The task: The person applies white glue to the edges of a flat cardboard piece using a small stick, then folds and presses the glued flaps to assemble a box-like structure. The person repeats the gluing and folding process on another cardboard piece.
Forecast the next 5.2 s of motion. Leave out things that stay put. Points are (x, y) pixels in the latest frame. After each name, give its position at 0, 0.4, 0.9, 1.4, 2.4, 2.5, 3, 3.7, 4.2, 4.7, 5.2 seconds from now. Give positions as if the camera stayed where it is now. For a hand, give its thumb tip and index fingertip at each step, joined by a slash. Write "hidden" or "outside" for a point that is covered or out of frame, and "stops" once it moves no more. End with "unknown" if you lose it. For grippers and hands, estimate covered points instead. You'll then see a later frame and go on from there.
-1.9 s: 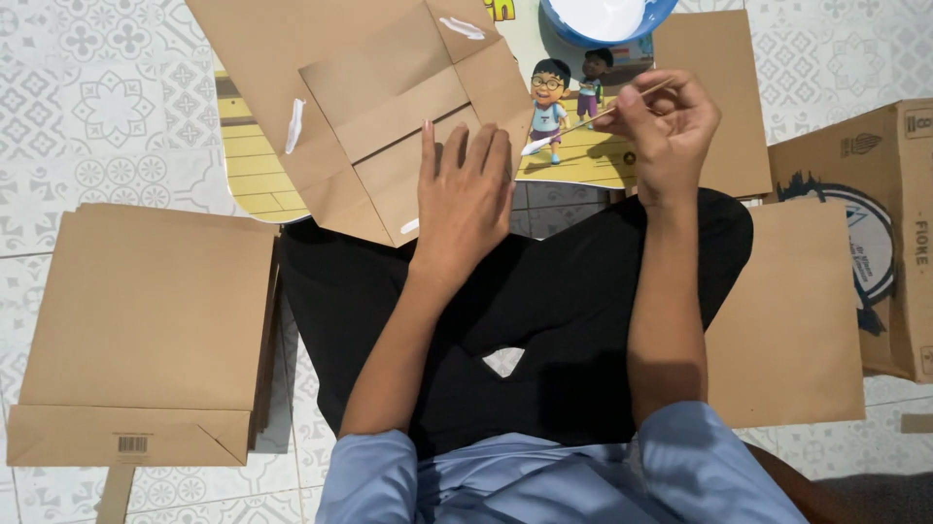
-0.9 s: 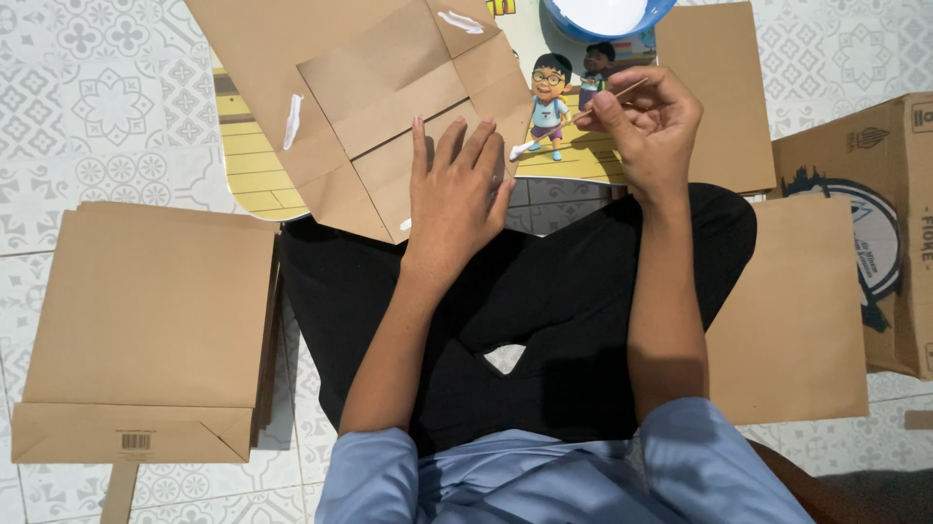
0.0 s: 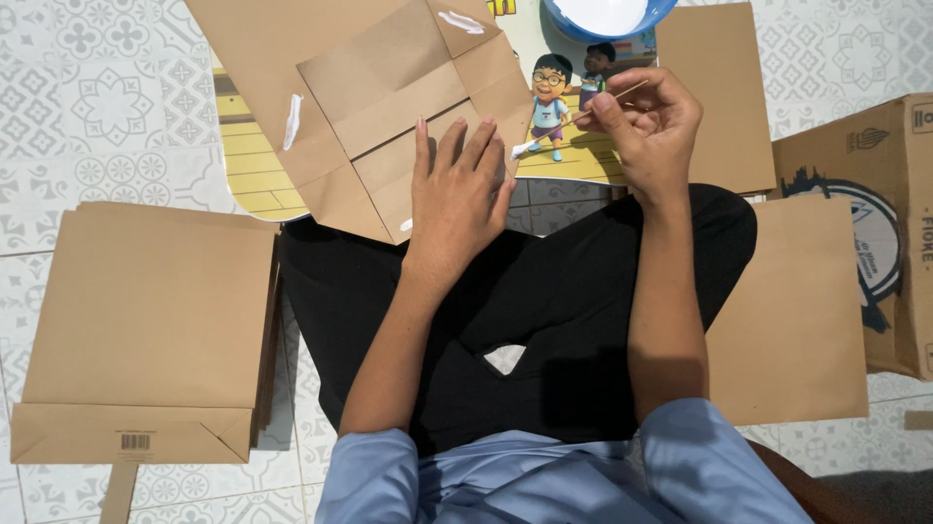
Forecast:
thin wooden glue applicator stick: (588, 114) (588, 112) (590, 108) (591, 105) (587, 119) (587, 119) (587, 116) (591, 107) (710, 9) (660, 22) (653, 22)
left hand: (508, 183)/(494, 140) (508, 181)/(494, 139) (507, 182)/(493, 139) (507, 182)/(491, 140) (512, 178)/(494, 141) (511, 177)/(493, 141) (510, 180)/(494, 138) (512, 181)/(494, 139) (514, 180)/(497, 141) (517, 197)/(514, 128) (363, 234)/(348, 220)
right hand: (596, 102)/(612, 84) (599, 100)/(616, 83) (600, 97)/(619, 81) (602, 93)/(619, 81) (601, 103)/(618, 90) (596, 106)/(614, 91) (601, 98)/(621, 90) (606, 92)/(621, 82) (735, 14)/(758, 6) (665, 20)/(681, 14) (662, 21)/(683, 8)

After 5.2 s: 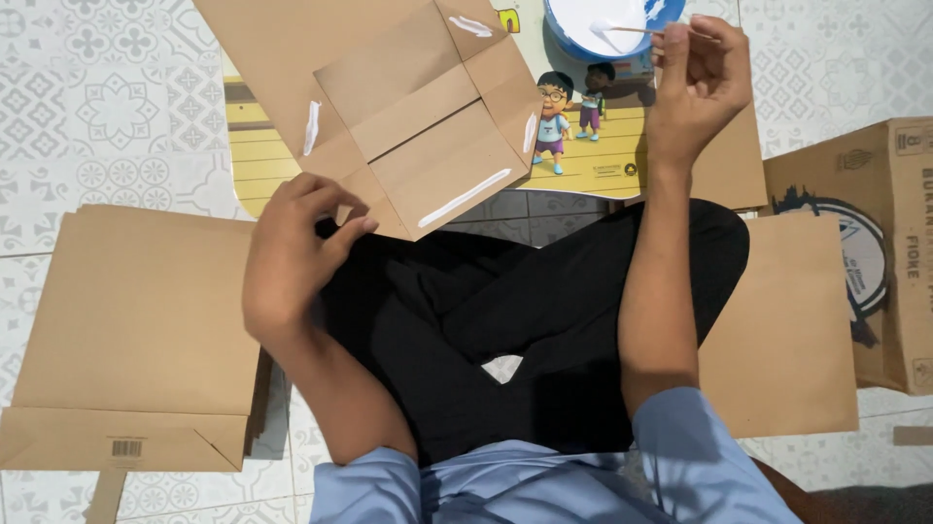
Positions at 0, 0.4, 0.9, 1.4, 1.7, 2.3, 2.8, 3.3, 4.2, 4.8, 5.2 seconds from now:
brown paper bag: (367, 87) (374, 83) (396, 82) (406, 87) (408, 87) stops
thin wooden glue applicator stick: (663, 32) (679, 28) (545, 108) (455, 154) (451, 157) (453, 159) (457, 162) (465, 165) (489, 160) (443, 158) (461, 160)
left hand: (373, 230)/(358, 216) (389, 206)/(381, 184) (405, 205)/(394, 159) (413, 208)/(385, 156) stops
right hand: (672, 31)/(693, 20) (712, 29)/(734, 21) (585, 95)/(603, 84) (469, 148)/(486, 138) (464, 154)/(480, 141) (466, 153)/(482, 143) (471, 155)/(485, 145) (479, 158)/(492, 147) (504, 150)/(521, 142) (454, 154)/(467, 143) (473, 151)/(484, 141)

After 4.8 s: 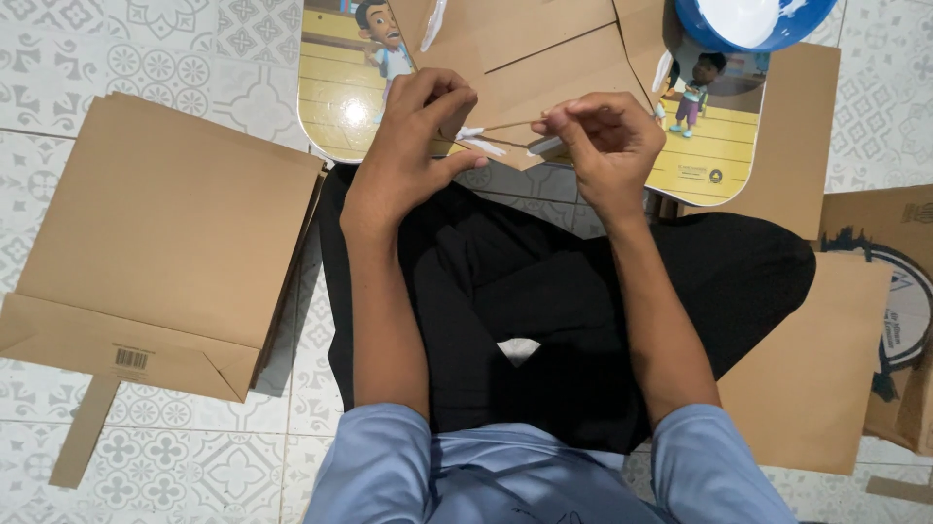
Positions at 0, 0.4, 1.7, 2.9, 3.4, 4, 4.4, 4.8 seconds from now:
brown paper bag: (520, 39) (523, 40) (525, 39) (527, 40) (528, 39) (523, 30) (518, 20) outside
thin wooden glue applicator stick: (539, 121) (555, 127) (552, 116) (572, 119) (667, 94) (791, 54) (813, 45) (813, 45)
left hand: (490, 176)/(475, 104) (489, 172)/(474, 106) (492, 173)/(477, 107) (497, 173)/(478, 107) (490, 170)/(479, 107) (486, 196)/(478, 121) (445, 96)/(407, 45) (454, 92)/(434, 56)
right hand: (553, 120)/(571, 110) (570, 121)/(588, 112) (567, 110)/(586, 101) (590, 106)/(609, 95) (722, 91)/(739, 83) (828, 52)/(871, 46) (650, 40)/(677, 0) outside

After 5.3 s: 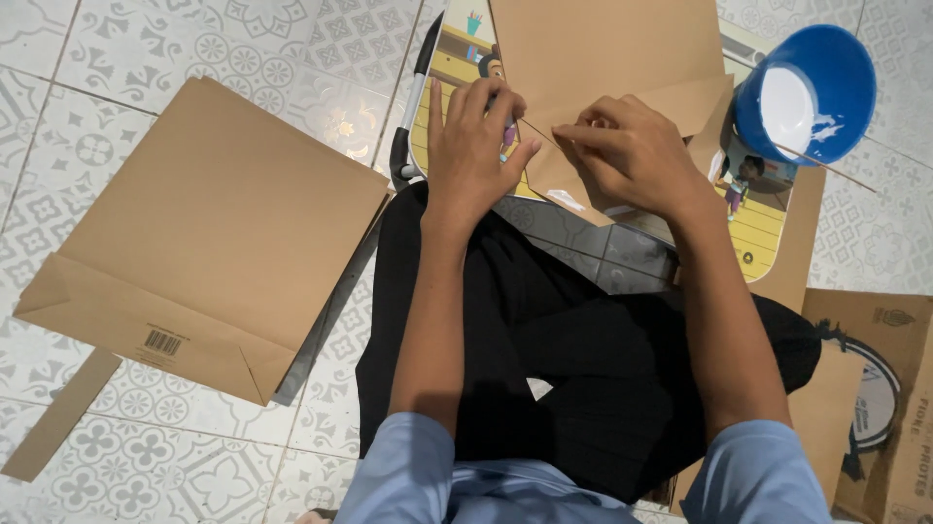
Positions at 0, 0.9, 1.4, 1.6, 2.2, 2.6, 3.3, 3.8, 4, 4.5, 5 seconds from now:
brown paper bag: (612, 73) (616, 76) (622, 77) (617, 77) (605, 64) (587, 57) (584, 52) (585, 56) (587, 58) (578, 63) (587, 50)
left hand: (530, 144)/(514, 119) (530, 148)/(526, 101) (533, 146)/(529, 112) (531, 144)/(531, 123) (521, 139)/(531, 106) (561, 147)/(526, 112) (627, 162)/(585, 150) (606, 131)/(580, 133) (567, 109)/(527, 128) (483, 215)/(514, 85) (498, 108)/(506, 43)
right hand: (571, 150)/(559, 135) (581, 148)/(549, 141) (607, 151)/(563, 151) (644, 155)/(598, 161) (572, 154)/(568, 113) (585, 99)/(578, 96) (631, 145)/(651, 99) (678, 122)/(670, 85) (666, 120)/(674, 84) (649, 123)/(663, 78) (710, 110)/(711, 58)

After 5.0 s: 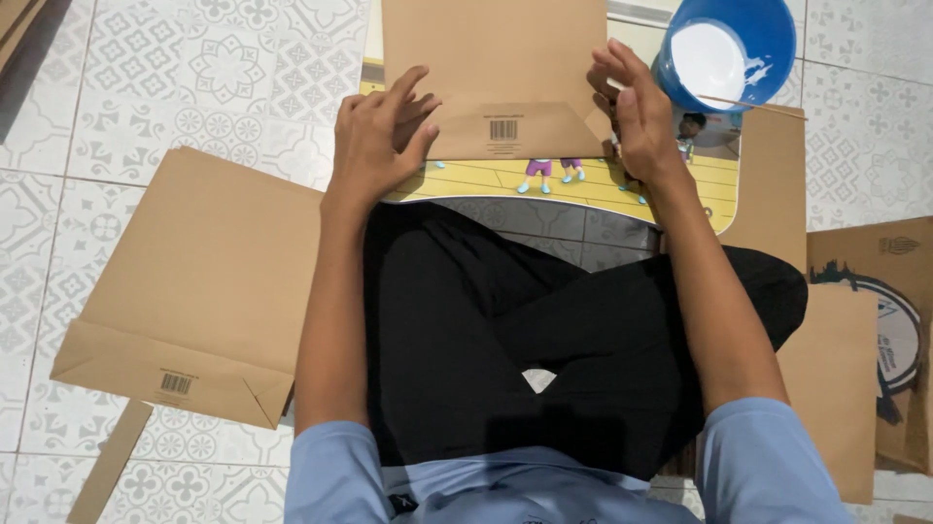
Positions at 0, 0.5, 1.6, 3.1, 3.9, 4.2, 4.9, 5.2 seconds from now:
brown paper bag: (496, 61) (507, 71) (484, 50) (481, 63) (460, 72) (461, 70) (459, 74) (453, 72)
left hand: (432, 129)/(423, 71) (430, 119)/(438, 85) (437, 142)/(437, 91) (432, 158)/(436, 130) (503, 152)/(496, 119) (505, 155)/(499, 111) (506, 157)/(483, 93) (499, 160)/(478, 118)
right hand: (622, 89)/(612, 43) (425, 191)/(430, 174) (444, 164)/(453, 111) (537, 166)/(557, 124) (555, 199)/(548, 168) (531, 192)/(527, 150) (538, 205)/(538, 161) (504, 169)/(503, 128)

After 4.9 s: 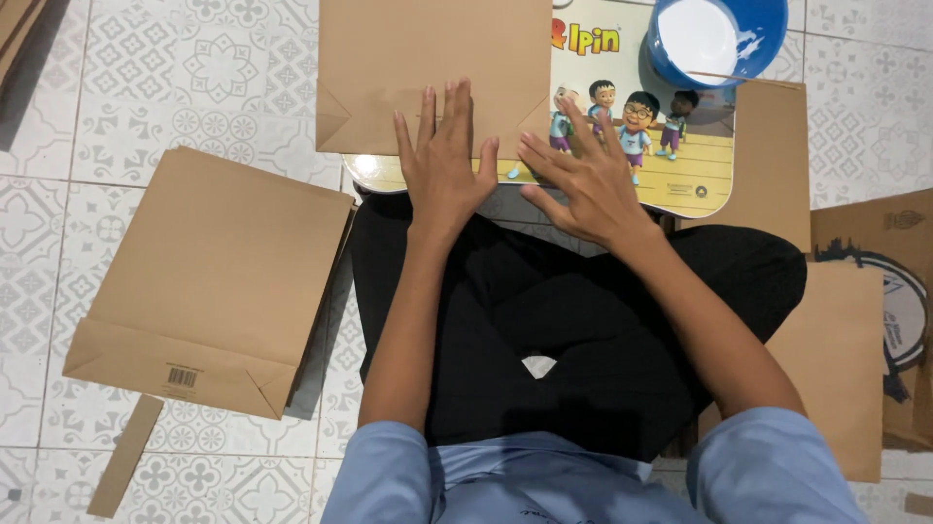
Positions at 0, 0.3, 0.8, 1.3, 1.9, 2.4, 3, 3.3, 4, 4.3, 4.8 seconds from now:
brown paper bag: (434, 64) (429, 62) (454, 54) (477, 51) (481, 60) (477, 61) (482, 60) (490, 66) (517, 159) (383, 242) (243, 309)
left hand: (489, 144)/(460, 81) (481, 148)/(458, 107) (420, 173)/(407, 142) (443, 173)/(436, 141) (444, 153)/(435, 148) (449, 158)/(446, 139) (422, 169)/(441, 142) (442, 162)/(434, 145) (434, 257)/(358, 233) (277, 315)/(237, 300) (117, 359)/(112, 373)
right hand: (522, 190)/(520, 146) (485, 156)/(483, 115) (542, 131)/(527, 106) (473, 141)/(458, 109) (545, 138)/(537, 104) (514, 159)/(500, 125) (514, 163)/(510, 121) (608, 169)/(603, 137) (621, 266)/(655, 238) (480, 348)/(493, 304) (313, 404)/(324, 391)

